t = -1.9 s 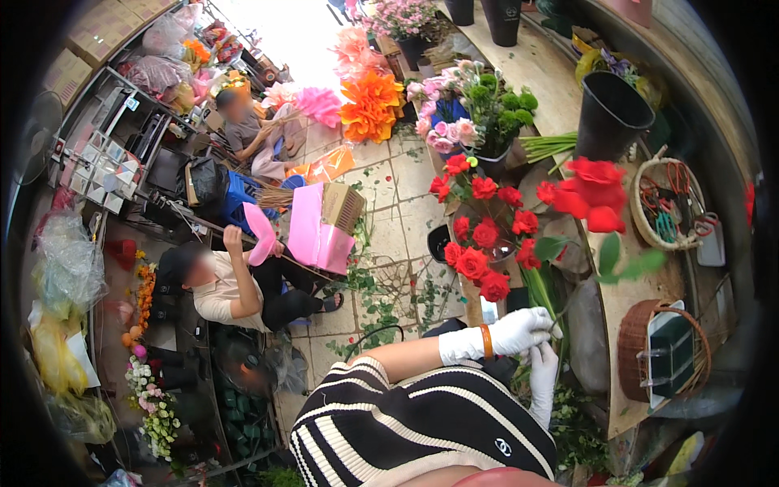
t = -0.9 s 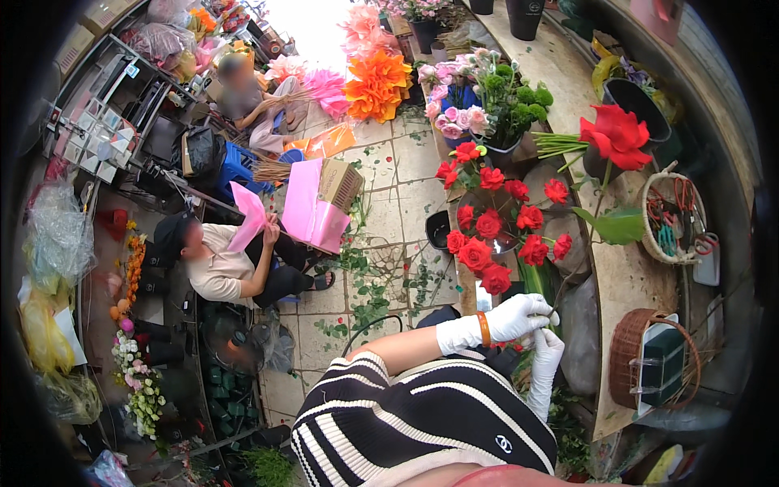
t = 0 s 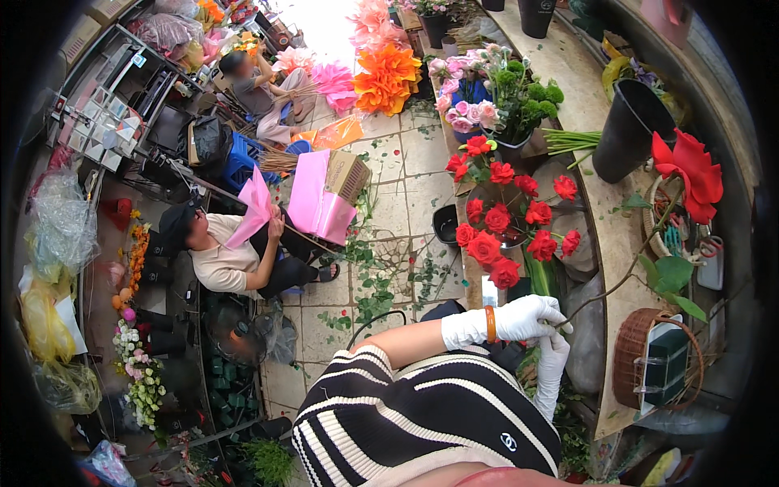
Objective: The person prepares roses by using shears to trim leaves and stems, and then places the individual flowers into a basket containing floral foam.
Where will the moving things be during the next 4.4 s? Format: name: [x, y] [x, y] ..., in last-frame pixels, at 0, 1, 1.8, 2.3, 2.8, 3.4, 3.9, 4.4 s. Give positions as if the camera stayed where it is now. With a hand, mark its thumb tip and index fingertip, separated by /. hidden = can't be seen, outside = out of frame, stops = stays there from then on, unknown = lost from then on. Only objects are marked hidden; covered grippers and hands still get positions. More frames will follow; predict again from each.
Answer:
long-stemmed red rose: [652, 234] [673, 247] [677, 252] [631, 201] [613, 194] [615, 199] [622, 205] [622, 199]
left hand: [550, 334]/[565, 329] [552, 334]/[557, 327] [548, 333]/[557, 329] [554, 328]/[557, 321] stops

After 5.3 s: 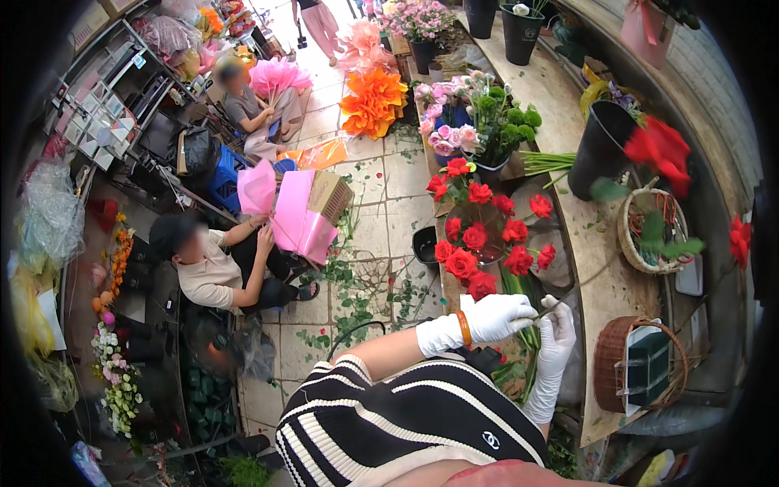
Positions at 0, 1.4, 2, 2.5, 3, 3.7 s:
long-stemmed red rose: [629, 209] [701, 253] [700, 259] [747, 163] [718, 272] [653, 368]
left hand: [529, 325]/[532, 317] [529, 305]/[529, 302] [528, 314]/[529, 309] [520, 306]/[529, 294] [529, 300]/[540, 287] [542, 358]/[550, 357]
right hand: [542, 319]/[549, 302] [595, 305]/[592, 300] [595, 306]/[592, 302] unknown

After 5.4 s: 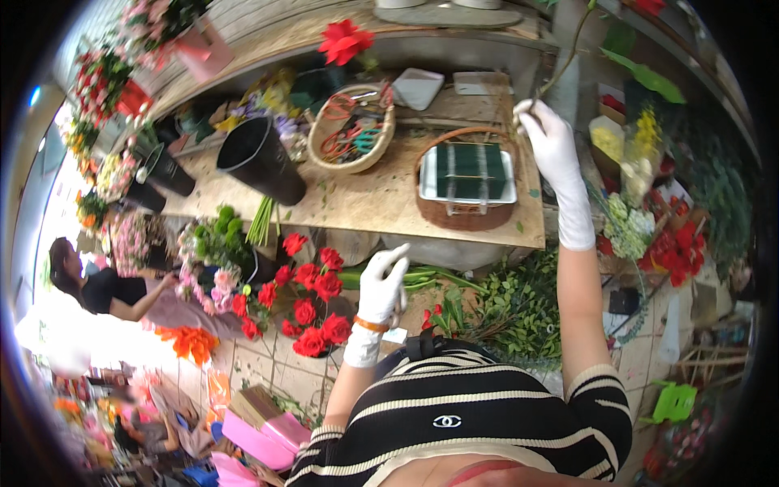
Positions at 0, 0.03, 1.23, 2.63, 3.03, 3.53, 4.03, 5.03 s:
long-stemmed red rose: [587, 18] [570, 21] [272, 266] [270, 259] [243, 265] [228, 315] [238, 290] [455, 232]
metal shears: hidden hidden [406, 308] [402, 303] [422, 248] [411, 207] [402, 210] [402, 210]
left hand: [407, 263]/[409, 248] [409, 260]/[409, 243] [291, 259]/[298, 253] [295, 268]/[303, 261] [308, 279]/[317, 274] [288, 314]/[295, 305] [297, 296]/[306, 289] [437, 282]/[438, 265]
right hand: [520, 121]/[516, 118] [510, 134]/[505, 131] [397, 325]/[398, 297] [394, 322]/[398, 303] [417, 251]/[419, 244] [406, 199]/[407, 201] [368, 295]/[366, 304] [444, 272]/[449, 267]

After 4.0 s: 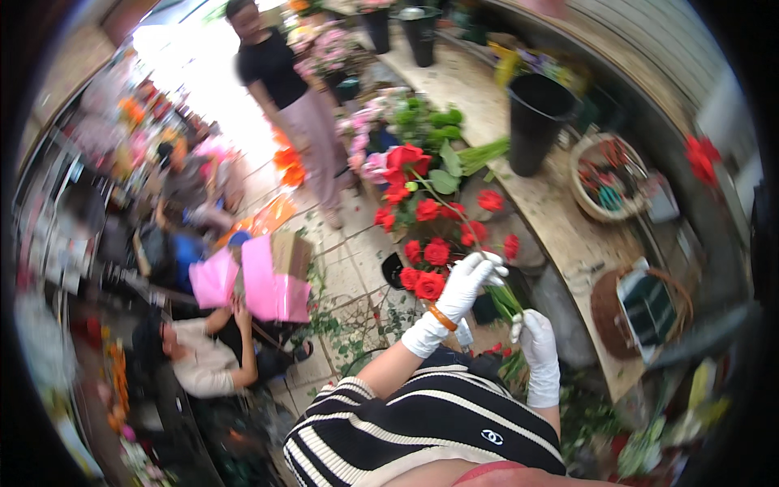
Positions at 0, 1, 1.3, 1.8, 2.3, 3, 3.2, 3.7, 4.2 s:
long-stemmed red rose: [441, 198] [629, 352] hidden [742, 316] [741, 313] [748, 311] [745, 312] [740, 302] [736, 305]
left hand: [488, 261]/[497, 262] [571, 358]/[584, 348] [608, 341]/[624, 330] [571, 345]/[582, 331] [503, 325]/[509, 313] [510, 335]/[516, 321] [509, 339]/[516, 325] stops
right hand: [527, 315]/[515, 318] [589, 361]/[593, 360] [710, 374]/[713, 370] [711, 313]/[709, 313] [710, 309]/[709, 308] [709, 310]/[707, 311] [708, 311]/[707, 311] [702, 305]/[703, 305] [698, 306]/[696, 306]

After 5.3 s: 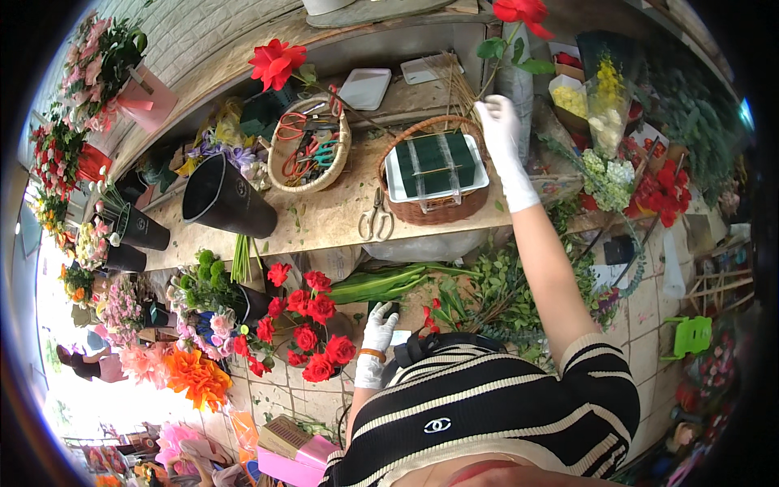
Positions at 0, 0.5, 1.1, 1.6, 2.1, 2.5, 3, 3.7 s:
left hand: [396, 315]/[390, 304] [366, 347]/[364, 341] [389, 383]/[390, 380] [396, 377]/[396, 378] [396, 374]/[396, 375] [391, 378]/[393, 377] [396, 379]/[396, 381] [393, 376]/[394, 375]
right hand: [484, 105]/[490, 104] [398, 139]/[397, 131] [403, 138]/[400, 132] [413, 131]/[409, 126] [411, 127]/[412, 123] [407, 125]/[408, 120] [431, 123]/[430, 117] [484, 120]/[503, 108]

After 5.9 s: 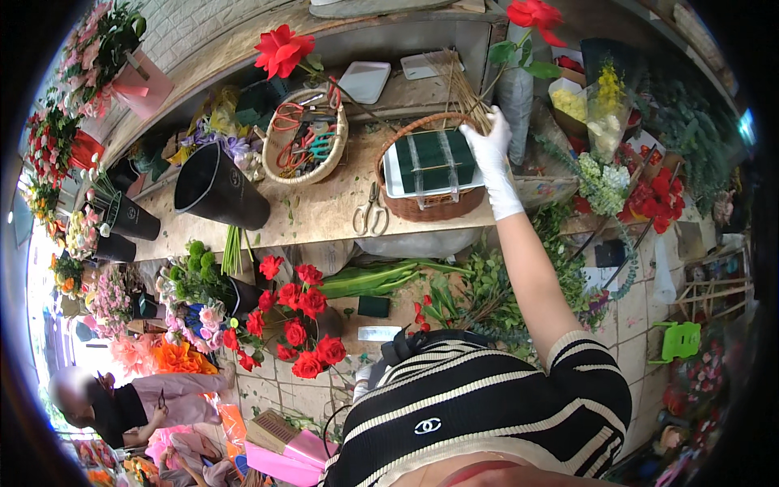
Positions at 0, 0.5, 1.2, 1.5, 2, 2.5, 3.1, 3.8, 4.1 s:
metal shears: [371, 212] [371, 212] [371, 212] [371, 212] [371, 212] [371, 212] [384, 200] [381, 202] [388, 207]
right hand: [467, 127]/[493, 108] [405, 134]/[402, 127] [413, 129]/[418, 124] [413, 125]/[419, 120] [416, 121]/[418, 113] [377, 245]/[374, 235] [377, 209]/[381, 208] [385, 213]/[391, 205] [385, 220]/[389, 206]

